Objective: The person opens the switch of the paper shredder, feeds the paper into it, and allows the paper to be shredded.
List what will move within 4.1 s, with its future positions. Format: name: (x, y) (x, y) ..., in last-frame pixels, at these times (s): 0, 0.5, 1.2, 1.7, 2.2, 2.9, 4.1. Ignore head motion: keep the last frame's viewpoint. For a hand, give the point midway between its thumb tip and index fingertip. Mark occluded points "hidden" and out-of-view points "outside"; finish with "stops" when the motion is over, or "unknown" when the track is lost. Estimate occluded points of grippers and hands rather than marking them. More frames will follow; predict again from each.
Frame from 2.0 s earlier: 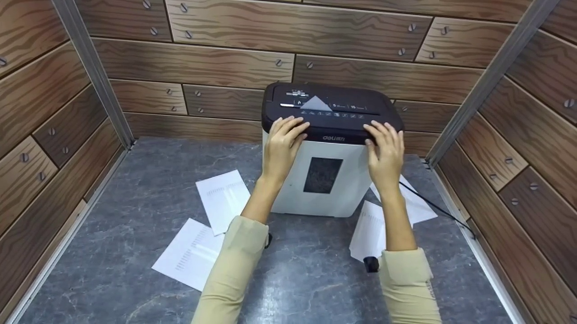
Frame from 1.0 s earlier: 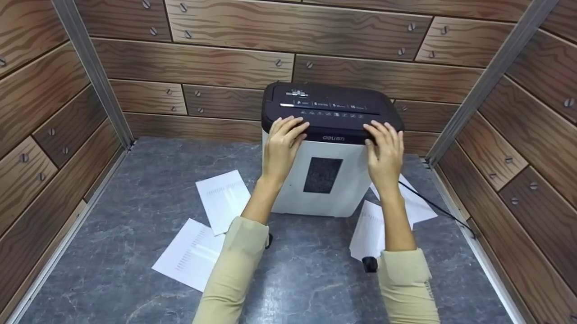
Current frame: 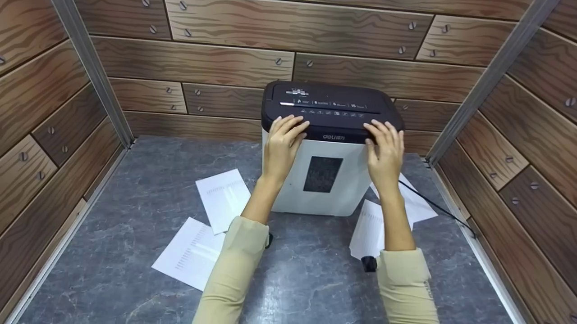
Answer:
white printed paper sheet: (195, 256) (195, 256) (195, 256) (195, 256) (195, 256) (220, 259) (294, 253)
left hand: (314, 133) (314, 134) (313, 135) (307, 150) (224, 201) (202, 239) (272, 247)
right hand: (372, 138) (371, 138) (371, 139) (360, 156) (264, 235) (265, 262) (332, 238)

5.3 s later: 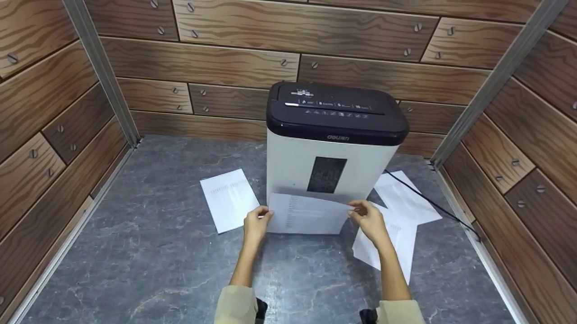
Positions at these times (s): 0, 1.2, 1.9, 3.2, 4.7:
white printed paper sheet: (308, 214) (312, 205) (326, 179) (348, 121) (345, 108)
left hand: (281, 214) (283, 204) (289, 180) (300, 121) (303, 109)
right hand: (355, 212) (361, 208) (382, 185) (415, 133) (399, 118)

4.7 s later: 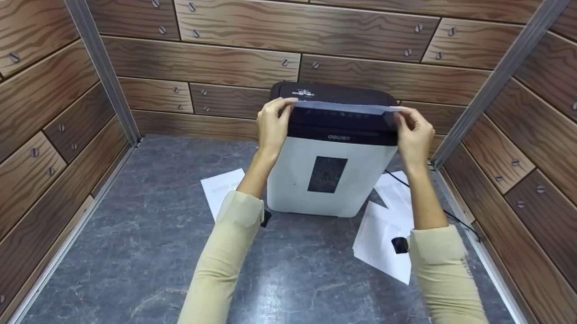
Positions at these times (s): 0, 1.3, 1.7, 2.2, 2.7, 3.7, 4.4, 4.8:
left hand: (304, 109) (304, 113) (307, 117) (313, 124) stops
right hand: (400, 118) (393, 123) (393, 123) (386, 134) unknown

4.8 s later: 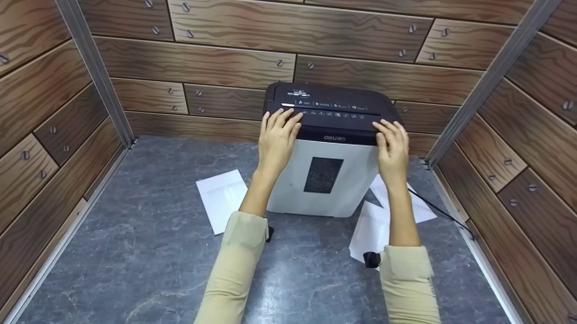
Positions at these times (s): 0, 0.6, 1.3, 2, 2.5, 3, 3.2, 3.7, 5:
white printed paper sheet: (373, 236) (373, 236) (373, 236) (373, 236) (369, 247) (343, 256) (333, 258) (326, 256) (325, 206)
right hand: (382, 134) (382, 135) (381, 138) (378, 196) (355, 246) (326, 246) (344, 241) (360, 236) unknown

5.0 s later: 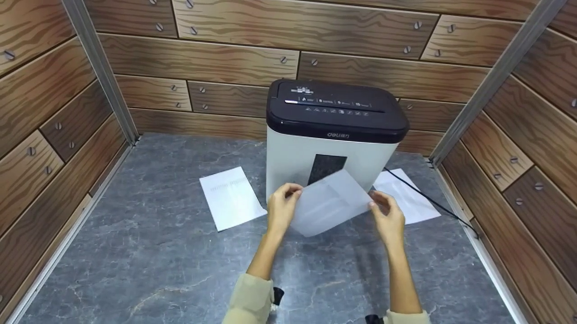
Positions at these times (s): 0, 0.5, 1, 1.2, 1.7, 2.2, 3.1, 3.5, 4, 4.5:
white printed paper sheet: (328, 202) (326, 197) (328, 195) (329, 196) (331, 189) (344, 168) (365, 108) (368, 111) (360, 107) (358, 110)
left hand: (309, 194) (304, 190) (304, 193) (304, 193) (305, 187) (313, 160) (321, 108) (320, 109) (318, 106) (315, 107)

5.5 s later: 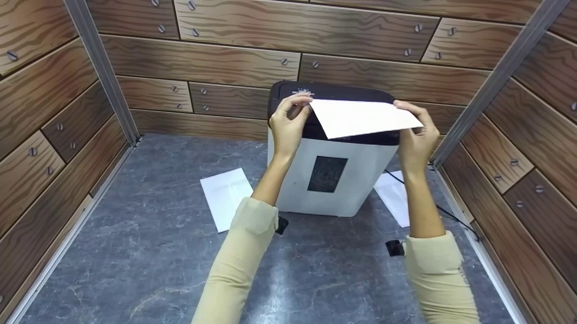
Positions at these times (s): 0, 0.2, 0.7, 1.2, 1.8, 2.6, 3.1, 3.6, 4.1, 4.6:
white printed paper sheet: (361, 117) (361, 116) (355, 114) (352, 112) (347, 103) (347, 103) (347, 103) hidden hidden hidden
left hand: (318, 110) (320, 110) (323, 114) (323, 116) (322, 130) stops
right hand: (403, 115) (402, 115) (396, 121) (395, 122) (388, 136) stops

